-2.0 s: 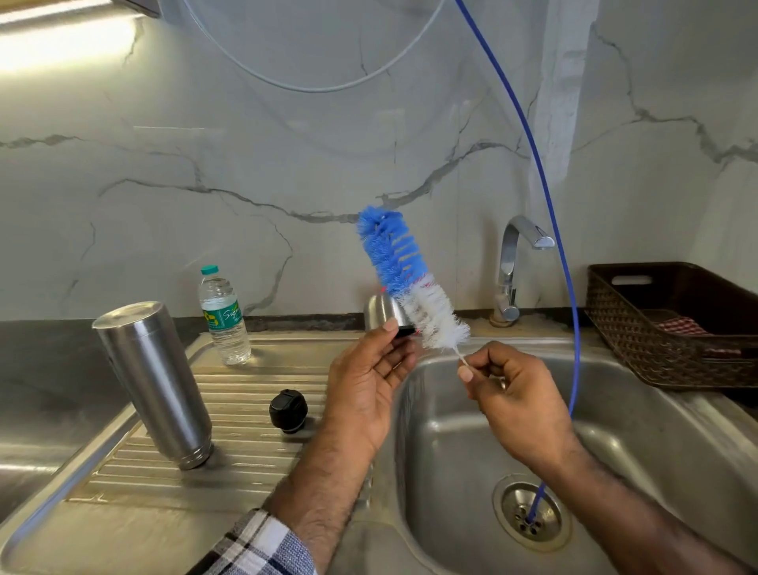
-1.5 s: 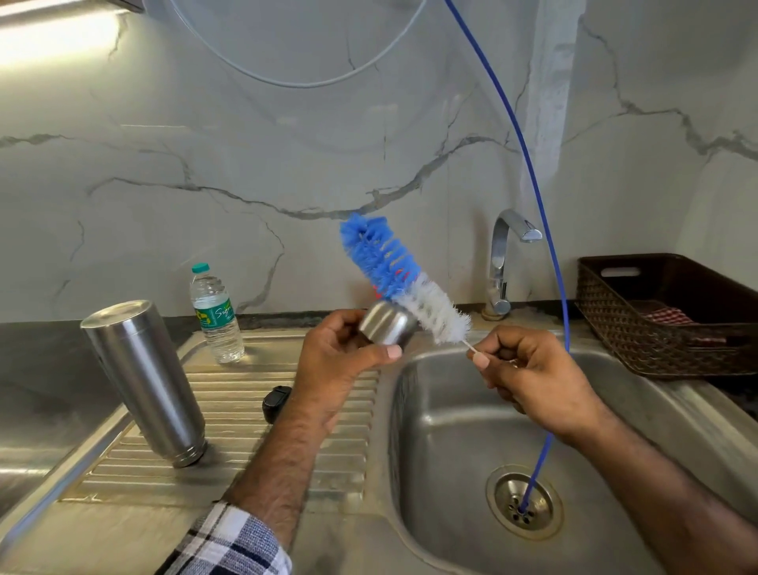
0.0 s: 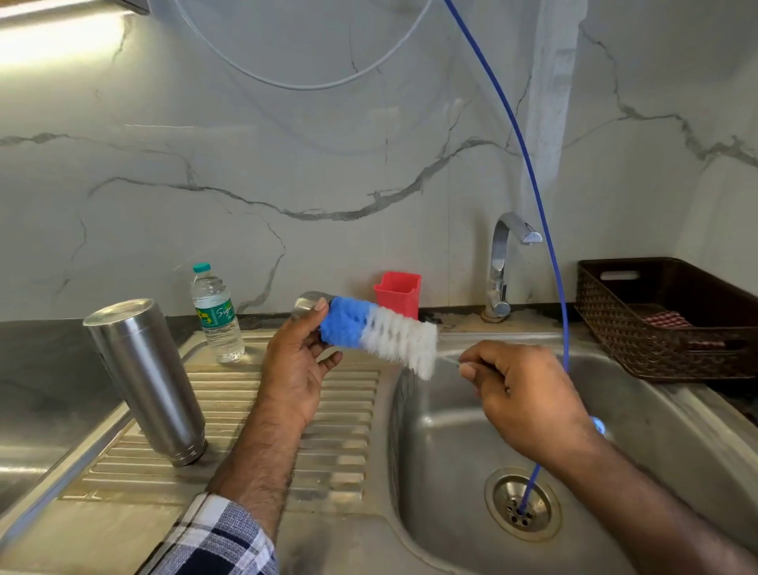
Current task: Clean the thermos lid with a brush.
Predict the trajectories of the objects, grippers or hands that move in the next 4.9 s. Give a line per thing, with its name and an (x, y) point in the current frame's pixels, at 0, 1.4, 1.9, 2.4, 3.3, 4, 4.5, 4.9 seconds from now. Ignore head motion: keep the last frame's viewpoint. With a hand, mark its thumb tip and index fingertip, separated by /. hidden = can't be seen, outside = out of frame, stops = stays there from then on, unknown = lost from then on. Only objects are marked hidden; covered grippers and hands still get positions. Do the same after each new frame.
blue and white bottle brush: (388, 333) (379, 356) (384, 355) (408, 348) (396, 340) (397, 340) (407, 355) (435, 322)
steel cup lid: (310, 308) (304, 304) (313, 316) (328, 319) (313, 318) (316, 316) (275, 311) (328, 319)
left hand: (331, 308)/(331, 307) (325, 299)/(324, 301) (328, 312)/(337, 313) (346, 317)/(350, 320) (329, 306)/(337, 312) (333, 311)/(338, 315) (295, 300)/(287, 305) (355, 326)/(315, 312)
right hand: (468, 363)/(462, 377) (444, 389)/(457, 429) (463, 372)/(466, 410) (484, 370)/(492, 404) (461, 368)/(486, 370) (465, 367)/(473, 367) (476, 369)/(492, 407) (513, 338)/(513, 331)

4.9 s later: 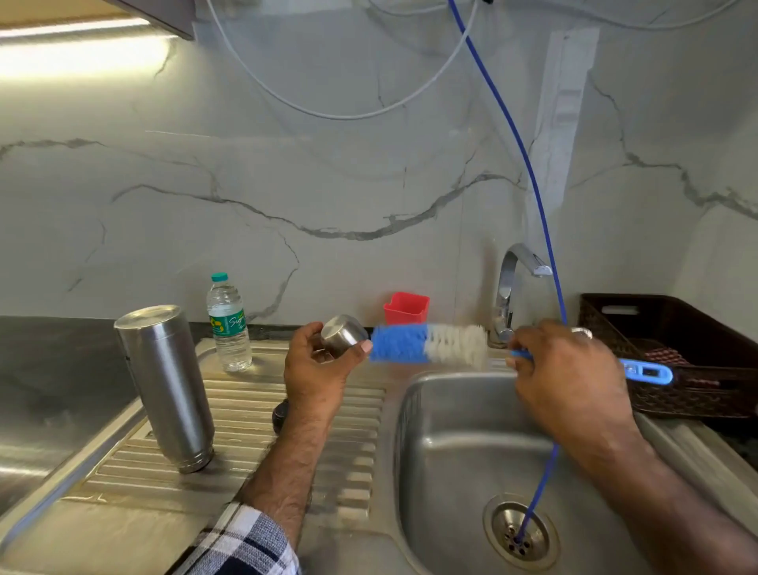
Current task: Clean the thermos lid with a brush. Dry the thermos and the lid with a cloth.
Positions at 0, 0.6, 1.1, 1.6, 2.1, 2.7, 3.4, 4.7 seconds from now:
blue and white bottle brush: (443, 344) (427, 265) (416, 291) (409, 286) stops
steel cup lid: (342, 336) (361, 340) (359, 341) (364, 341) (437, 380) (490, 420) (468, 395) hidden
left hand: (368, 344)/(329, 327) (381, 349)/(346, 334) (381, 350)/(345, 335) (384, 349)/(342, 335) (448, 403)/(418, 352) (440, 424)/(442, 366) (412, 383)/(401, 365) (373, 384)/(373, 382)
right hand: (521, 364)/(521, 357) (452, 242)/(456, 234) (424, 271)/(425, 269) (421, 266)/(406, 253) (422, 355)/(430, 349) (468, 407)/(492, 398) (458, 394)/(474, 373) (425, 413)/(427, 398)

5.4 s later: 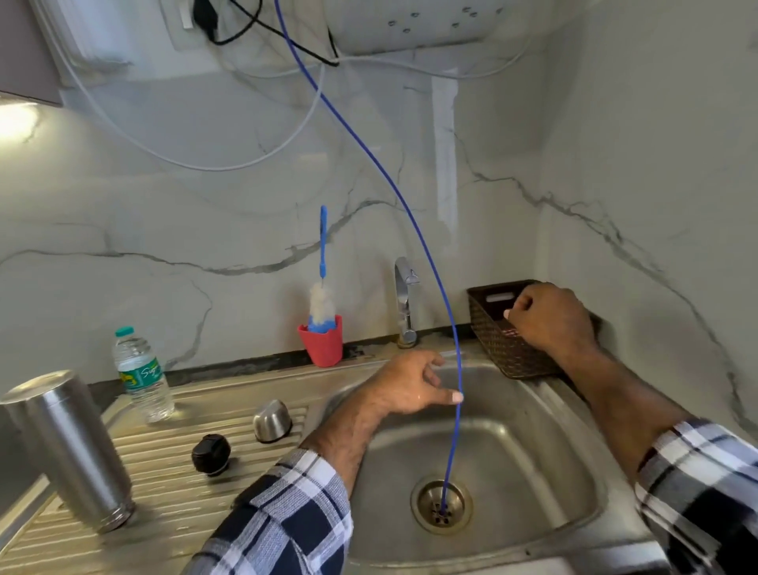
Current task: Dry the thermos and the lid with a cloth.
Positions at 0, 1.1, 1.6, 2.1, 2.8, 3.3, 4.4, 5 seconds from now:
steel thermos: (69, 451) (69, 451) (69, 451) (69, 451) (88, 458) (89, 382) (356, 382) (367, 415)
red checkered cloth: hidden (525, 309) (398, 356) (342, 351) (184, 394) (98, 341) (318, 389) (348, 391)
left hand: (464, 402)/(443, 361) (463, 345)/(452, 346) (370, 342)/(401, 367) (329, 366)/(330, 341) (114, 364)/(58, 369) (67, 293)/(30, 333) (280, 355)/(310, 375) (308, 351)/(319, 374)
right hand: (507, 314)/(518, 320) (513, 296)/(535, 295) (395, 363)/(384, 362) (349, 343)/(340, 337) (196, 374)/(196, 369) (85, 349)/(100, 338) (321, 406)/(311, 362) (302, 375)/(316, 394)

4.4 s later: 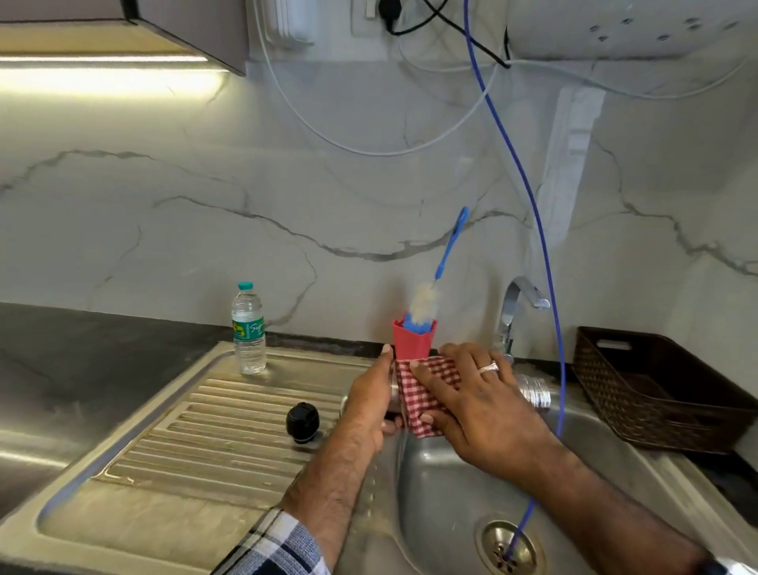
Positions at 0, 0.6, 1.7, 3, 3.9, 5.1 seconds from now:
steel thermos: (456, 394) (469, 433) (478, 393) (449, 403) (462, 369) (468, 350)
red checkered cloth: (426, 391) (462, 403) (431, 391) (552, 451) (543, 342) (513, 334)
left hand: (387, 346)/(409, 373) (425, 350)/(427, 376) (394, 362)/(412, 383) (382, 341)/(396, 355) (386, 362)/(396, 367) (413, 372)/(438, 381)
right hand: (429, 410)/(423, 362) (422, 374)/(422, 396) (436, 432)/(422, 365) (480, 378)/(477, 416) (546, 314)/(535, 325) (504, 306)/(512, 298)

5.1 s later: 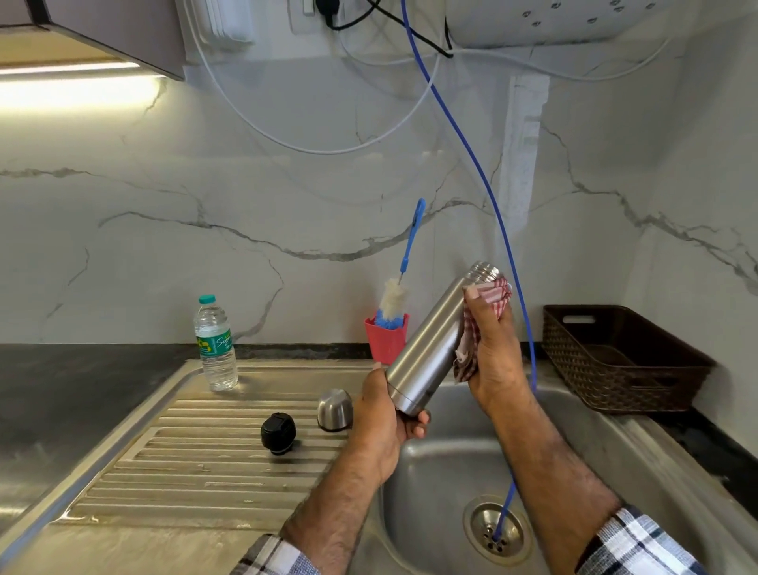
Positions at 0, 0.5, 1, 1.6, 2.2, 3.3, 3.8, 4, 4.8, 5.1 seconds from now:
steel thermos: (438, 341) (455, 344) (462, 444) (453, 372) (427, 383) (402, 366) (439, 378) (439, 390) (446, 446) (450, 438)
red checkered cloth: (480, 320) (482, 341) (460, 390) (404, 364) (402, 374) (474, 393) (499, 416) (491, 445) (422, 365) (467, 391)
left hand: (386, 369)/(412, 375) (375, 338)/(396, 360) (418, 331)/(405, 364) (379, 315)/(378, 350) (360, 334)/(362, 366) (316, 332)/(322, 360) (372, 335)/(368, 356) (389, 325)/(383, 332) (408, 324)/(388, 344) (422, 310)/(399, 343)
right hand: (468, 293)/(476, 285) (454, 333)/(456, 321) (439, 415)/(430, 389) (413, 332)/(410, 333) (396, 391)/(407, 348) (462, 340)/(462, 361) (492, 353)/(476, 368) (469, 386)/(452, 402) (415, 377)/(416, 348) (468, 335)/(410, 382)

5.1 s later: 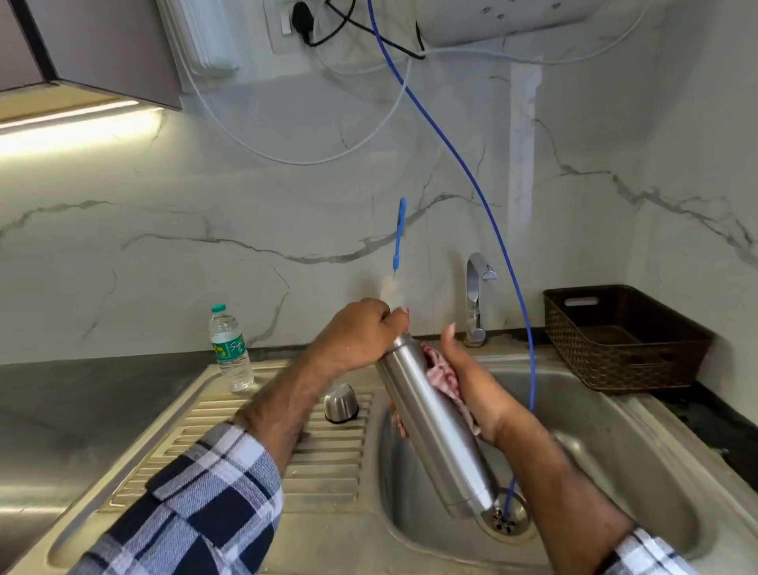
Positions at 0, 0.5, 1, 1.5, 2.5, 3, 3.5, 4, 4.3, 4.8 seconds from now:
steel thermos: (435, 424) (406, 342) (392, 355) (240, 368) (182, 422) (177, 412) stops
black thermos stopper: (284, 429) (284, 429) (284, 429) (284, 429) (284, 429) (287, 426) (366, 389) (389, 388) (402, 387) hidden
red checkered cloth: (447, 379) (469, 399) (442, 406) (297, 386) (273, 390) (405, 399) (419, 379) (408, 374) (421, 383) (404, 398)
left hand: (403, 306)/(384, 338) (327, 288)/(338, 312) (331, 289)/(323, 314) (207, 271)/(180, 296) (191, 333)/(155, 326) (289, 454)/(280, 408) (364, 400)/(352, 389) (395, 382)/(409, 379) (405, 394)/(407, 370) (389, 395)/(401, 404)
right hand: (445, 326)/(395, 374) (500, 325)/(434, 343) (436, 357)/(437, 375) (279, 372)/(293, 383) (244, 372)/(270, 374) (384, 379)/(388, 379) (409, 361)/(416, 354) (411, 374)/(408, 346) (425, 351)/(415, 364) (405, 397)/(399, 374)

